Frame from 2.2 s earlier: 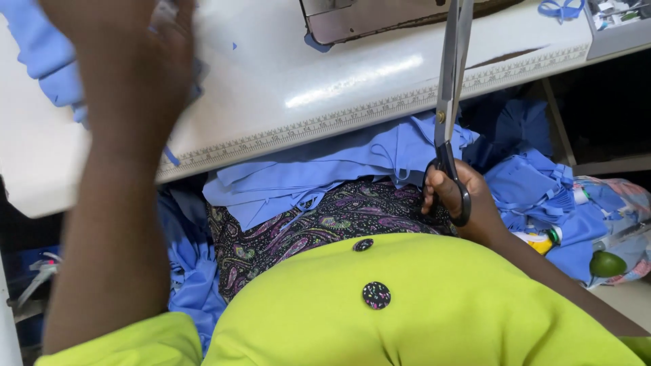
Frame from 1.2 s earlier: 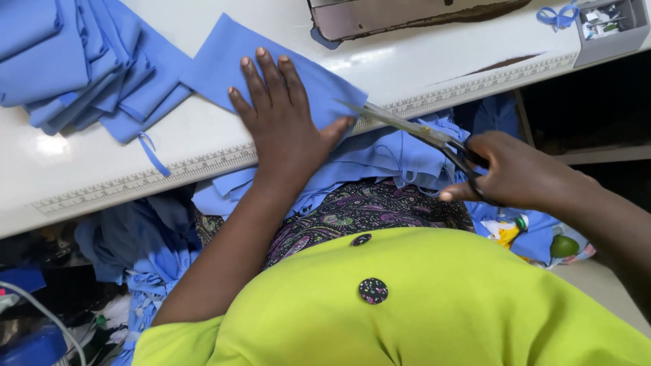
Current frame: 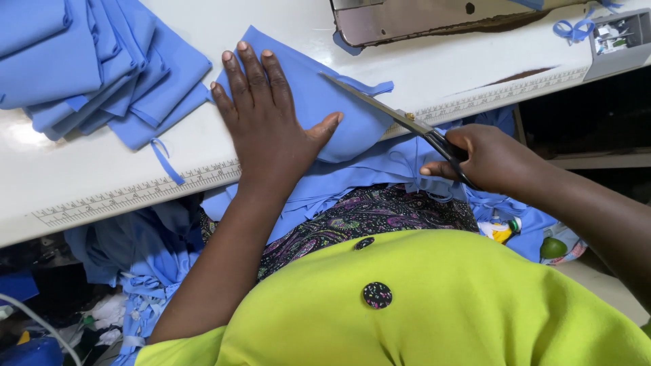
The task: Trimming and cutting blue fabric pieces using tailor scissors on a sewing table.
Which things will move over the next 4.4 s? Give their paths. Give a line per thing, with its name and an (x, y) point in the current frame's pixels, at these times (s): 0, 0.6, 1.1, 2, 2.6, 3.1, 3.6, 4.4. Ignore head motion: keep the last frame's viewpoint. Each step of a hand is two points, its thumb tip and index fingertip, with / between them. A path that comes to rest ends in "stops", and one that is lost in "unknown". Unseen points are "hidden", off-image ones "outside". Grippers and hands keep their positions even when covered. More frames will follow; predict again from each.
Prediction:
black-handled tailor scissors: (412, 124) (385, 108) (403, 112) (358, 92) (554, 164) (460, 158) (439, 166) (454, 149)
folded blue fabric piece: (305, 102) (308, 106) (310, 108) (311, 109) (328, 113) (345, 125) (377, 218) hidden
left hand: (341, 115)/(265, 50) (346, 125)/(272, 60) (347, 127)/(272, 61) (350, 127)/(275, 62) (301, 82)/(264, 55) (312, 82)/(294, 79) (387, 192)/(386, 178) (137, 74)/(131, 61)
right hand: (422, 171)/(464, 164) (388, 160)/(431, 151) (413, 172)/(455, 156) (368, 141)/(417, 131) (547, 178)/(516, 201) (459, 219)/(491, 220) (464, 235)/(497, 202) (461, 212)/(484, 215)

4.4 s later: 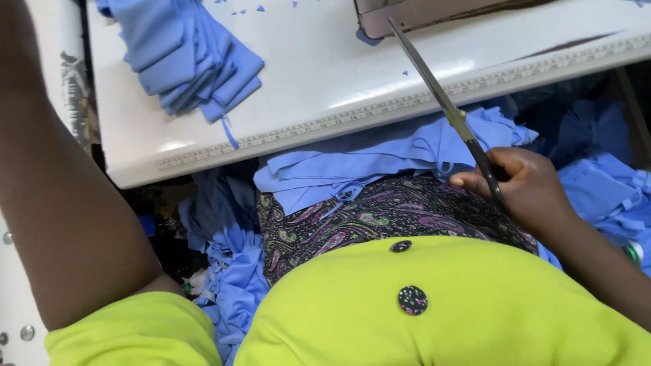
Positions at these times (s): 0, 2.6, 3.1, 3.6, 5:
black-handled tailor scissors: (460, 124) (519, 42) stops
long blue fabric panel: hidden hidden (346, 74) (349, 76) (361, 73)

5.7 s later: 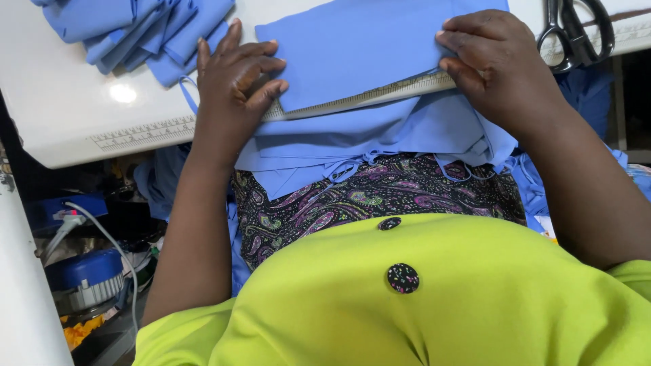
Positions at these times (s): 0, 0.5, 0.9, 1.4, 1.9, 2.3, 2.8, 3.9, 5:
black-handled tailor scissors: (570, 25) (570, 25) (570, 25) (570, 25) (570, 25) (558, 45) (466, 96) (414, 63) (558, 88)
long blue fabric panel: (366, 49) (360, 44) (375, 37) (410, 21) (370, 38) (339, 69) (323, 73) (318, 69) outside
left hand: (285, 85)/(282, 66) (286, 91)/(269, 64) (291, 93)/(274, 62) (392, 55)/(392, 46) (408, 70)/(430, 50) (382, 101)/(391, 61) (369, 96)/(380, 75) (356, 98)/(377, 67) outside
right hand: (441, 61)/(437, 34) (440, 72)/(438, 32) (452, 79)/(465, 42) (457, 77)/(467, 46) (518, 45)/(521, 30) (535, 106)/(556, 116) (469, 183)/(524, 154) (423, 123)/(474, 114) (522, 156)/(512, 167)

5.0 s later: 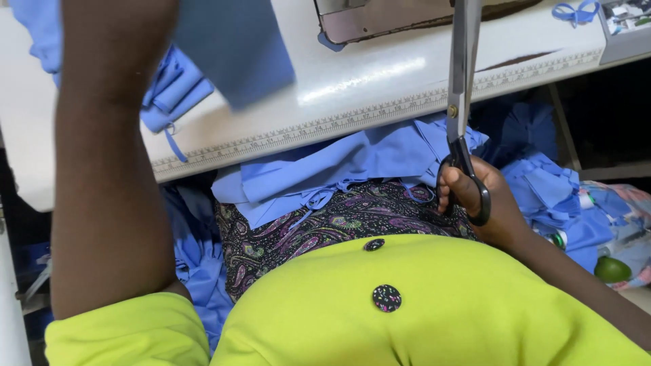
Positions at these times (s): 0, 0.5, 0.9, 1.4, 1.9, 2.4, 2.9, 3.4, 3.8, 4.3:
black-handled tailor scissors: (457, 117) (444, 123) (429, 150) (395, 127) (415, 140) (420, 135) (380, 104) (380, 110) (359, 94) (353, 91)
long blue fabric panel: (234, 51) (270, 51) (270, 74) (267, 77) (279, 86) (256, 66) (260, 72) (265, 77) (278, 89) (278, 87)
left hand: (240, 13)/outside (309, 107)/(300, 93) (320, 99)/(275, 57) (348, 122)/(282, 63) (294, 75)/(253, 30) (298, 70)/(254, 31) (330, 112)/(270, 54) (302, 89)/(246, 35) (307, 92)/(242, 42) (291, 88)/(234, 46)
right hand: (445, 171)/(444, 182) (451, 174)/(445, 186) (458, 195)/(487, 214) (403, 191)/(449, 173) (428, 201)/(473, 186) (433, 192)/(477, 179) (393, 165)/(434, 149) (398, 158)/(436, 154) (376, 146)/(415, 134) (371, 153)/(411, 133)

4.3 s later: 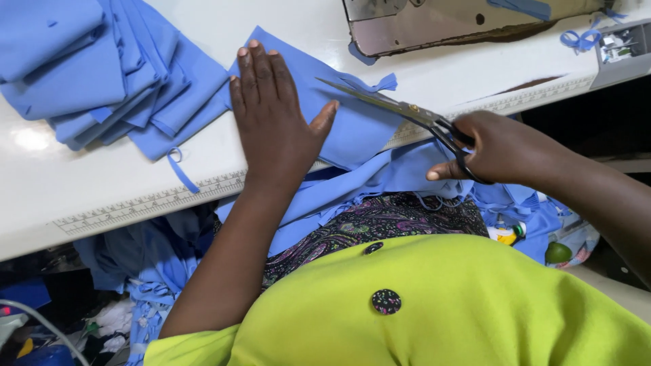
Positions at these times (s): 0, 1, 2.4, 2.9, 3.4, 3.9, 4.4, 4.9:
black-handled tailor scissors: (415, 114) (351, 85) (382, 119) (550, 242) (532, 197) (528, 213) (530, 231) (548, 188)
long blue fabric panel: (320, 102) (315, 101) (336, 123) (359, 152) (394, 198) (450, 269) (412, 280) (160, 146)
thin blue fabric trimming: (371, 84) (371, 84) (386, 94) (506, 99) stops
right hand: (424, 177)/(468, 158) (369, 143)/(416, 126) (386, 142)/(423, 152) (546, 191)/(529, 201) (478, 227)/(506, 221) (470, 237)/(512, 208) (462, 245)/(484, 235) (491, 201)/(498, 207)

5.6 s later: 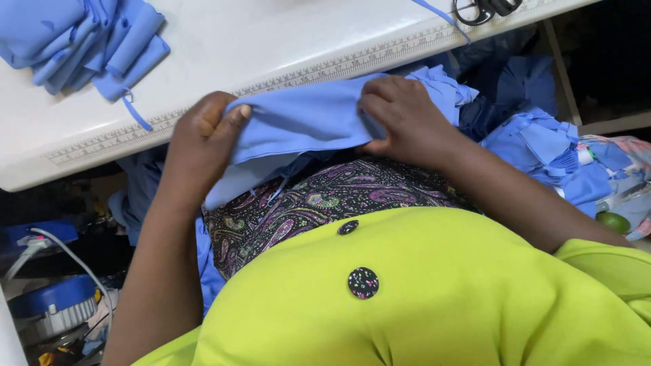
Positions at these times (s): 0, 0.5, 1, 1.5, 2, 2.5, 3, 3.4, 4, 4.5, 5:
long blue fabric panel: (305, 117) (343, 127) (260, 138) (239, 50) (254, 116) (184, 90) (145, 64) (258, 16) (275, 28) (275, 36) (276, 55)
left hand: (244, 111)/(248, 113) (291, 145)/(290, 111) (187, 152)/(179, 153) (94, 115)/(99, 114) (15, 101)/(18, 97) outside outside outside (196, 8)/(183, 18) (193, 46)/(186, 41) (181, 71)/(178, 56)
right hand: (355, 150)/(365, 108) (387, 95)/(380, 99) (427, 80)/(420, 76) outside/(407, 6) (444, 110)/(447, 107) (392, 13)/(400, 13) (328, 26)/outside (345, 1)/outside outside (332, 13)/(321, 5) (351, 42)/(333, 34)

